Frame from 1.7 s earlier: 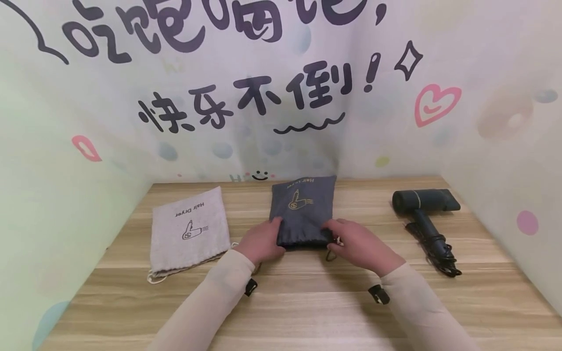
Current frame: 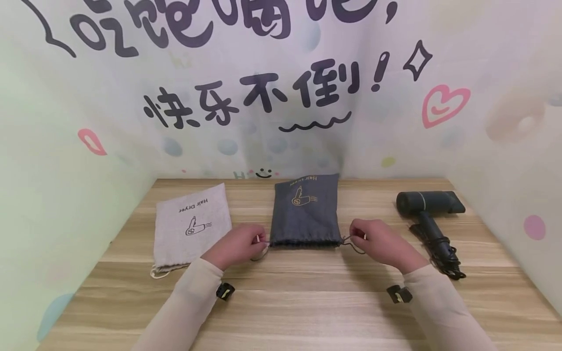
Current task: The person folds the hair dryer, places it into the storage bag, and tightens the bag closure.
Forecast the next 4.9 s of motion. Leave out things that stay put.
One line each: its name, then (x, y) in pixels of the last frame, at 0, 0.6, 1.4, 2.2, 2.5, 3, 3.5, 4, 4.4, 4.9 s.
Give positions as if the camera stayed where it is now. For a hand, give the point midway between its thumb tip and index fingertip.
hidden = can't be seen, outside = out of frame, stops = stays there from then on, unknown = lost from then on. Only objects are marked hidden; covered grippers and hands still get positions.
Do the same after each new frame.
left hand: (263, 246) (247, 250) (227, 241) (210, 237) (208, 236) (202, 233) (204, 233) (197, 229) (192, 238) (194, 247)
right hand: (350, 239) (360, 247) (378, 241) (396, 234) (401, 233) (416, 231) (411, 231) (412, 232) (428, 234) (432, 229)

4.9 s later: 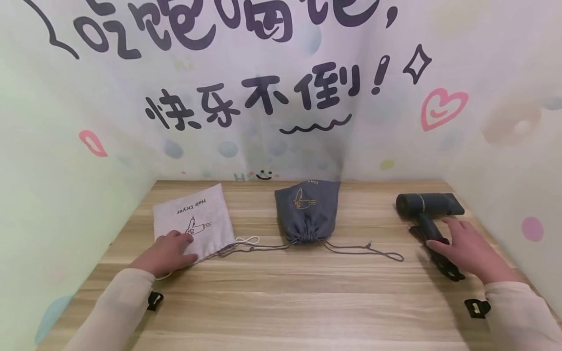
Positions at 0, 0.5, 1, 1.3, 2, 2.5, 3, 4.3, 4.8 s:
dark teal folding hair dryer: (430, 218) (430, 218) (427, 218) (427, 217) (420, 205) (405, 195) (387, 203) (360, 218) (358, 219)
right hand: (432, 231) (426, 232) (421, 241) (422, 240) (430, 229) (420, 222) (408, 224) (389, 233) (387, 234)

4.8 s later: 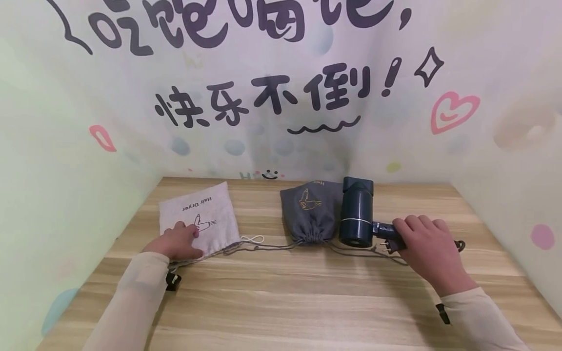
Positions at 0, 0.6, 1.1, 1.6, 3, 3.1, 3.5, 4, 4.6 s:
dark teal folding hair dryer: (367, 221) (348, 222) (324, 226) (309, 228) (308, 236) (308, 236) (316, 244) (315, 247) (316, 254)
left hand: (199, 247) (239, 228) (312, 251) (314, 240) (306, 247) (307, 249) (307, 256) (303, 262) (304, 272)
right hand: (394, 237) (376, 236) (355, 239) (342, 242) (339, 246) (339, 247) (338, 254) (331, 256) (332, 262)

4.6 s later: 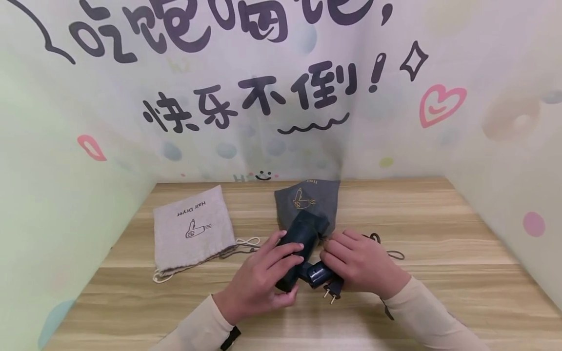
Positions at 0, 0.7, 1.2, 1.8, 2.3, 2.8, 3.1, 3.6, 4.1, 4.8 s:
dark teal folding hair dryer: (308, 253) (313, 256) (312, 256) (312, 257) (312, 257) (309, 251) (311, 243) (320, 235) stops
left hand: (297, 271) (303, 275) (301, 274) (296, 277) (295, 275) (287, 262) (275, 254) (225, 250) (198, 262) (195, 253)
right hand: (324, 260) (322, 263) (318, 262) (328, 268) (326, 271) (325, 267) (326, 260) (337, 251) stops

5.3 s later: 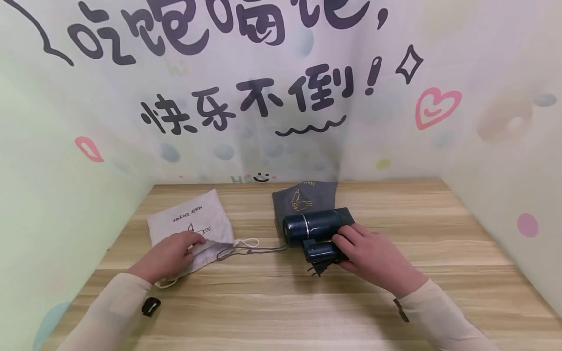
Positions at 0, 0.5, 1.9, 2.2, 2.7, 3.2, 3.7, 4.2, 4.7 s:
white drawstring bag: (190, 233) (195, 239) (224, 252) (224, 251) (221, 255) (222, 248) (226, 256) (223, 260) (221, 261)
dark teal folding hair dryer: (320, 235) (314, 235) (300, 243) (293, 247) (283, 245) (278, 241) (274, 242) (273, 250) (274, 259)
left hand: (198, 247) (206, 243) (249, 238) (253, 239) (253, 243) (253, 247) (256, 239) (261, 240) (261, 245)
right hand: (335, 250) (330, 251) (313, 259) (304, 264) (287, 262) (283, 252) (278, 257) (271, 272) (287, 283)

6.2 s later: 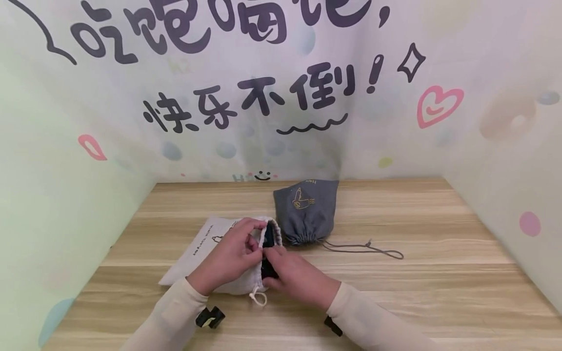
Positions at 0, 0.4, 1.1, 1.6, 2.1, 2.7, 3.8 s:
white drawstring bag: (224, 255) (224, 262) (226, 254) (244, 234) (243, 234) (244, 233) (251, 228)
dark teal folding hair dryer: (269, 252) (268, 271) hidden hidden hidden hidden hidden
left hand: (262, 238) (259, 242) (255, 269) (236, 264) (231, 268) (229, 262) (234, 255)
right hand: (261, 267) (271, 279) (264, 256) (269, 259) (270, 262) (276, 260) (278, 253)

